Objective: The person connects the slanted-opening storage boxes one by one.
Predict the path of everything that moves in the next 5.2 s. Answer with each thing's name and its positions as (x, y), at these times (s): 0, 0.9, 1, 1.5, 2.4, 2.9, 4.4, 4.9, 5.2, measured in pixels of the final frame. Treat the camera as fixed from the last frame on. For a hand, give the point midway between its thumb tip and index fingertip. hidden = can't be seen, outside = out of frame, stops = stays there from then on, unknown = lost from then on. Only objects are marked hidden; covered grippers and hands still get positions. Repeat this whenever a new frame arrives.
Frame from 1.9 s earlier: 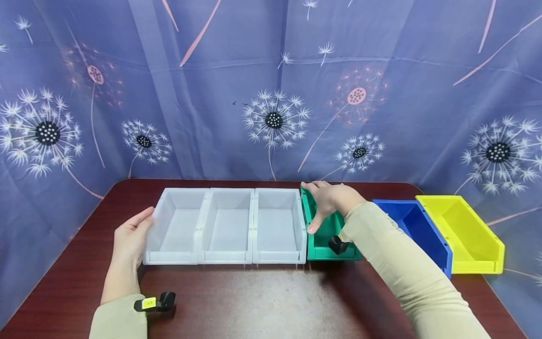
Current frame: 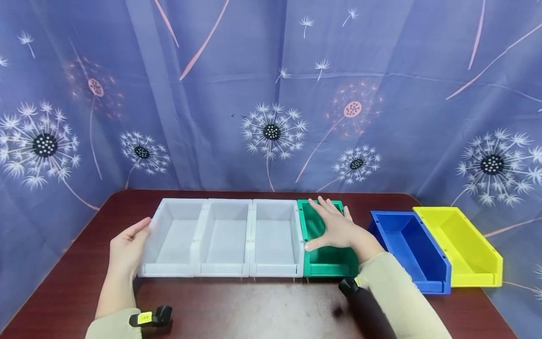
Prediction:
three joined white storage bins: (225, 238) (223, 238) (219, 239) (214, 239) (212, 240) (203, 241) stops
green storage bin: (327, 240) (326, 240) (323, 240) (318, 239) (316, 239) (307, 239) stops
blue storage bin: (410, 251) (410, 251) (410, 251) (399, 253) (384, 246) (375, 244) (359, 226) stops
left hand: (151, 222) (148, 223) (144, 223) (139, 224) (136, 226) (125, 229) (127, 228) (129, 227) (131, 223)
right hand: (309, 221) (375, 213) (388, 216) (401, 221) (406, 220) (398, 236) (387, 211) (362, 210) (351, 209)

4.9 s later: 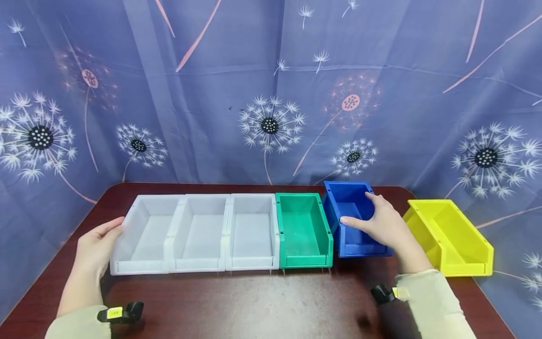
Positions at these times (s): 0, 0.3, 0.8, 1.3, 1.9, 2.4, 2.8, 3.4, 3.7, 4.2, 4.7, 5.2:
blue storage bin: (357, 219) (359, 220) (358, 221) (358, 222) (356, 224) (355, 226) (355, 228) (353, 230) (352, 232) (355, 234) (350, 231) (350, 231)
right hand: (359, 204) (349, 202) (337, 205) (335, 205) unknown

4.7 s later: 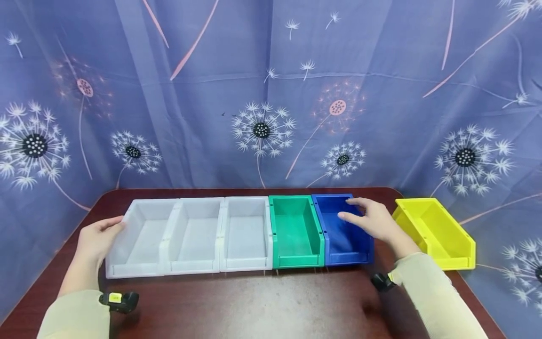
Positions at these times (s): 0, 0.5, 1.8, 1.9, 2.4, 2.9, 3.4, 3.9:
yellow storage bin: (434, 234) (432, 235) (392, 221) (390, 219) (386, 215) (386, 213) (388, 214) hidden
right hand: (347, 207) (423, 212) (422, 221) (420, 219) (415, 212) stops

